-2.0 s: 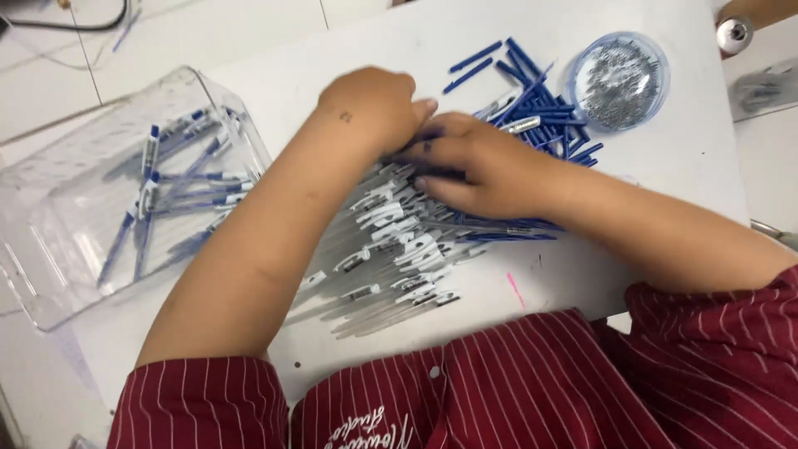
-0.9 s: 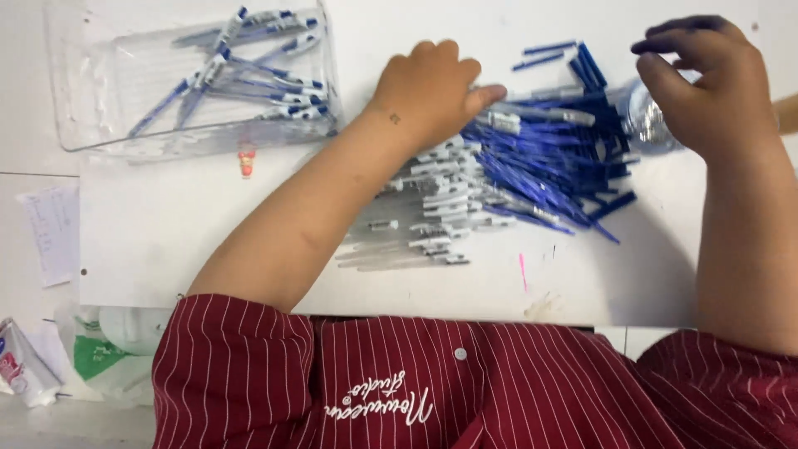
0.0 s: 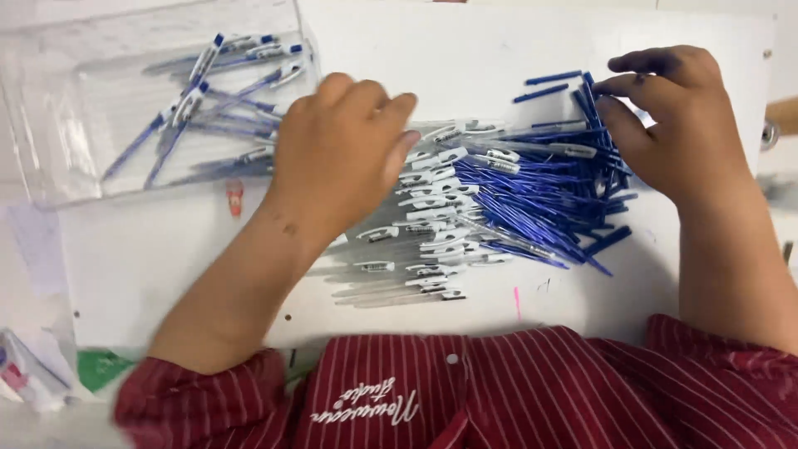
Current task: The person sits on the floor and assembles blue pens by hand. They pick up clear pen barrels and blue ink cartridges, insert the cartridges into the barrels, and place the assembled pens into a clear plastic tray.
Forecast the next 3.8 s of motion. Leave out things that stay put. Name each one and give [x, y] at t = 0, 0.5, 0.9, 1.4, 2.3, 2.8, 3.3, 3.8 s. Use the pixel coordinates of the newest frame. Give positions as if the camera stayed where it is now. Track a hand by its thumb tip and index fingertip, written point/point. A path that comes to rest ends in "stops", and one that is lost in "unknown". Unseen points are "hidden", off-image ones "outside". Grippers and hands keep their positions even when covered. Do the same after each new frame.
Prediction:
clear pen barrel with white clip: hidden hidden [442, 93] [484, 176] [525, 199] [519, 211] [514, 206] [492, 175]
left hand: [411, 137]/[405, 106] [406, 107]/[425, 113] [403, 125]/[418, 103] [443, 182]/[464, 170] [467, 209]/[499, 195] [489, 198]/[514, 198] [477, 194]/[512, 192] [462, 182]/[469, 177]
right hand: [603, 101]/[599, 88] [642, 85]/[645, 67] [640, 133]/[647, 115] [640, 142]/[645, 142] [671, 135]/[700, 160] [579, 212]/[577, 209] [568, 202]/[588, 190] [541, 210]/[559, 192]

